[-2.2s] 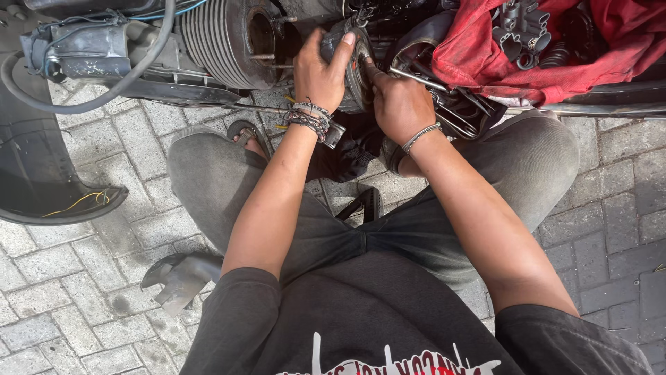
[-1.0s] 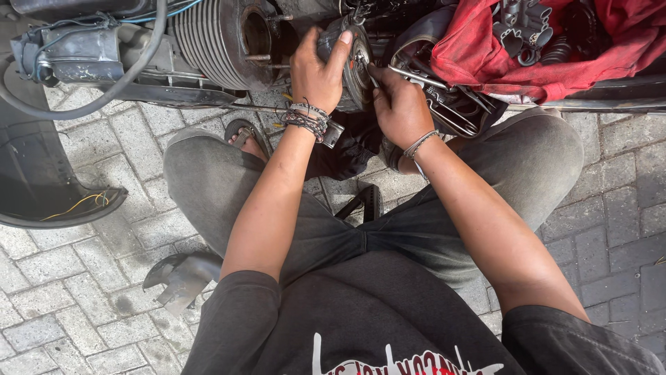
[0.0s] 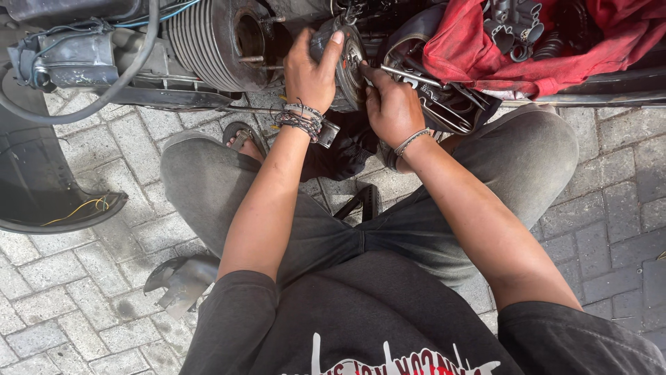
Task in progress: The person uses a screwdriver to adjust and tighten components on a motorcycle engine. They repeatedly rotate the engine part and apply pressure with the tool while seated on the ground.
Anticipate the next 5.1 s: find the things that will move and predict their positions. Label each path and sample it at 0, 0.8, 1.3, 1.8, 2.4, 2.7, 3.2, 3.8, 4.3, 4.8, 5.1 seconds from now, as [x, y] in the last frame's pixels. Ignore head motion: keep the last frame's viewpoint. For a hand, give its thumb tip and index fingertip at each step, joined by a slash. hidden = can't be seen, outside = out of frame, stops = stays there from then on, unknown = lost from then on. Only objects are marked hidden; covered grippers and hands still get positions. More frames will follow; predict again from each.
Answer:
long metal screwdriver: [384, 104] [384, 104] [383, 99] [384, 103] [384, 100] [385, 104] [391, 117] [388, 110] [392, 117] [386, 109] [386, 104]
left hand: [337, 34]/[328, 37] [337, 35]/[329, 38] [338, 36]/[323, 34] [336, 35]/[319, 31] [337, 35]/[327, 41] [336, 36]/[315, 30] [336, 37]/[310, 29] [335, 38]/[308, 30] [336, 37]/[311, 29] [335, 39]/[319, 38] [333, 36]/[302, 31]
right hand: [371, 93]/[363, 64] [369, 90]/[360, 60] [368, 86]/[359, 57] [369, 87]/[360, 59] [368, 85]/[360, 61] [369, 90]/[360, 63] [370, 84]/[360, 61] stops

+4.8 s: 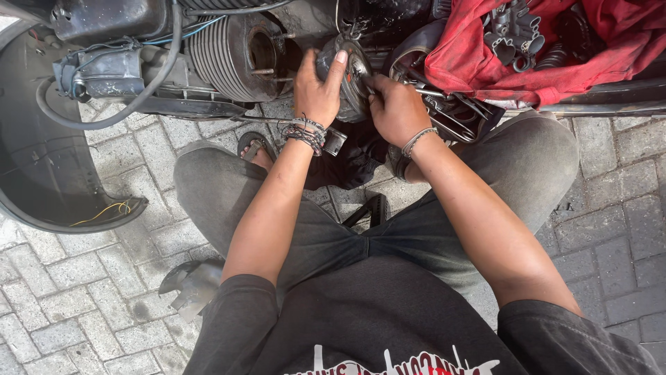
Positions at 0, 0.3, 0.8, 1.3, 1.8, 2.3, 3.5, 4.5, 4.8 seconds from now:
long metal screwdriver: [391, 119] [391, 114] [395, 112] [392, 112] [393, 113] [405, 131] stops
left hand: [342, 54]/[328, 53] [340, 52]/[313, 48] [343, 55]/[317, 47] [343, 54]/[318, 46] [344, 56]/[318, 45] [346, 65]/[330, 51] [351, 63]/[337, 65] [350, 62]/[337, 61] [348, 62]/[333, 55]
right hand: [375, 98]/[365, 79] [374, 96]/[362, 78] [381, 95]/[364, 75] [378, 97]/[362, 79] [378, 97]/[364, 86] [385, 106]/[373, 98] [375, 98]/[368, 96] [374, 98]/[366, 95] [372, 102]/[364, 99]

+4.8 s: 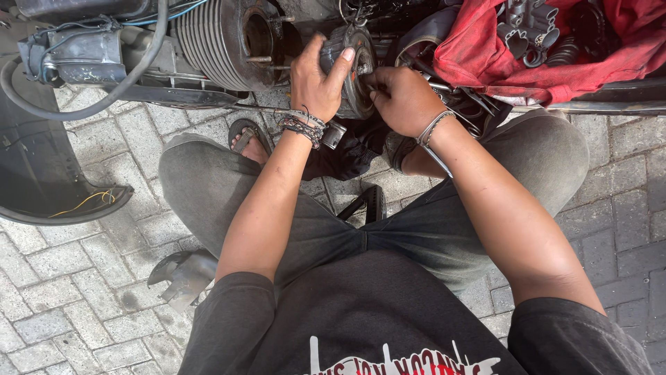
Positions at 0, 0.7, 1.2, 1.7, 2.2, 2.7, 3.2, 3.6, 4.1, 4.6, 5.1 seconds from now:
long metal screwdriver: [407, 124] [406, 125] [400, 122] [403, 124] [395, 114] [395, 110] [393, 109] [396, 109] [395, 107] [396, 107] [398, 113]
left hand: [349, 50]/[333, 41] [349, 54]/[326, 35] [349, 47]/[339, 54] [349, 49]/[333, 42] [347, 48]/[334, 50] [347, 45]/[320, 32] stops
right hand: [373, 94]/[364, 90] [373, 90]/[365, 82] [373, 87]/[366, 81] [373, 92]/[366, 87] [372, 87]/[367, 73] [380, 88]/[364, 67] [376, 86]/[366, 69] [380, 86]/[361, 65] [378, 84]/[362, 67] [384, 88]/[364, 65] [383, 85]/[372, 82]

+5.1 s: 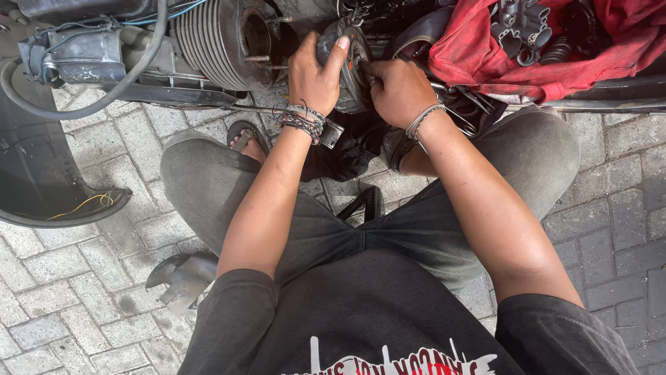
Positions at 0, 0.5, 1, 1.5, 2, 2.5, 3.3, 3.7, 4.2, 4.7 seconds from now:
long metal screwdriver: [395, 111] [411, 117] [407, 113] [398, 112] [399, 111] [397, 111] [394, 106] stops
left hand: [344, 40]/[317, 31] [343, 38]/[317, 30] [342, 38]/[328, 40] [342, 39]/[318, 31] [343, 39]/[321, 33] [343, 40]/[321, 34] [343, 36]/[334, 50] stops
right hand: [381, 84]/[369, 81] [397, 96]/[389, 65] [393, 97]/[381, 73] [386, 96]/[367, 73] [389, 94]/[369, 72] [384, 95]/[364, 76] [382, 91]/[362, 65] [379, 92]/[362, 64] stops

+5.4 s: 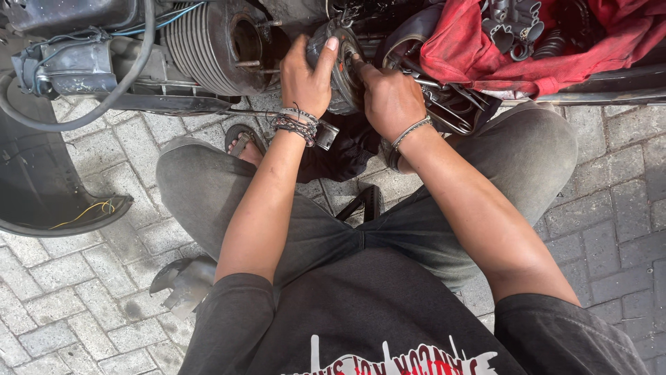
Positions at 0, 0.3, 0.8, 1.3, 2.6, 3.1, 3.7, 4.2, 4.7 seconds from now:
round finned cylinder head: [335, 66] [336, 67] [333, 80] [343, 85] [343, 87] stops
long metal screwdriver: [386, 102] [407, 98] [416, 98] [416, 112] [412, 126] [407, 127] stops
left hand: [334, 40]/[307, 33] [333, 41]/[305, 34] [338, 82]/[304, 52] [352, 48]/[334, 44] [343, 68]/[330, 45] [344, 79]/[328, 51] [338, 71]/[326, 53] stops
right hand: [376, 88]/[356, 57] [384, 76]/[373, 44] [395, 71]/[386, 28] [403, 97]/[396, 64] [389, 114]/[376, 107] [387, 121]/[373, 110] [382, 114]/[365, 97] [381, 111]/[367, 102] [382, 113]/[362, 94]

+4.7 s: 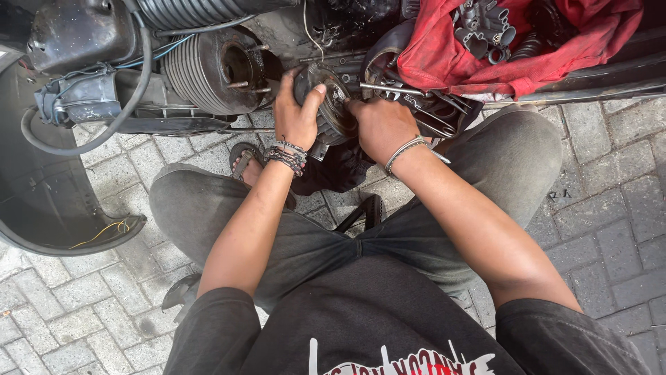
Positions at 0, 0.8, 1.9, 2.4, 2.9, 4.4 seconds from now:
long metal screwdriver: [393, 129] [388, 122] [390, 121] [391, 119] [387, 119] [377, 116]
left hand: [319, 88]/[308, 71] [310, 87]/[304, 75] [310, 83]/[305, 74] [307, 79]/[304, 70] stops
right hand: [367, 122]/[348, 106] [358, 114]/[339, 94] [361, 115]/[342, 99] [362, 111]/[344, 95] [360, 109]/[340, 87] [354, 107]/[333, 84]

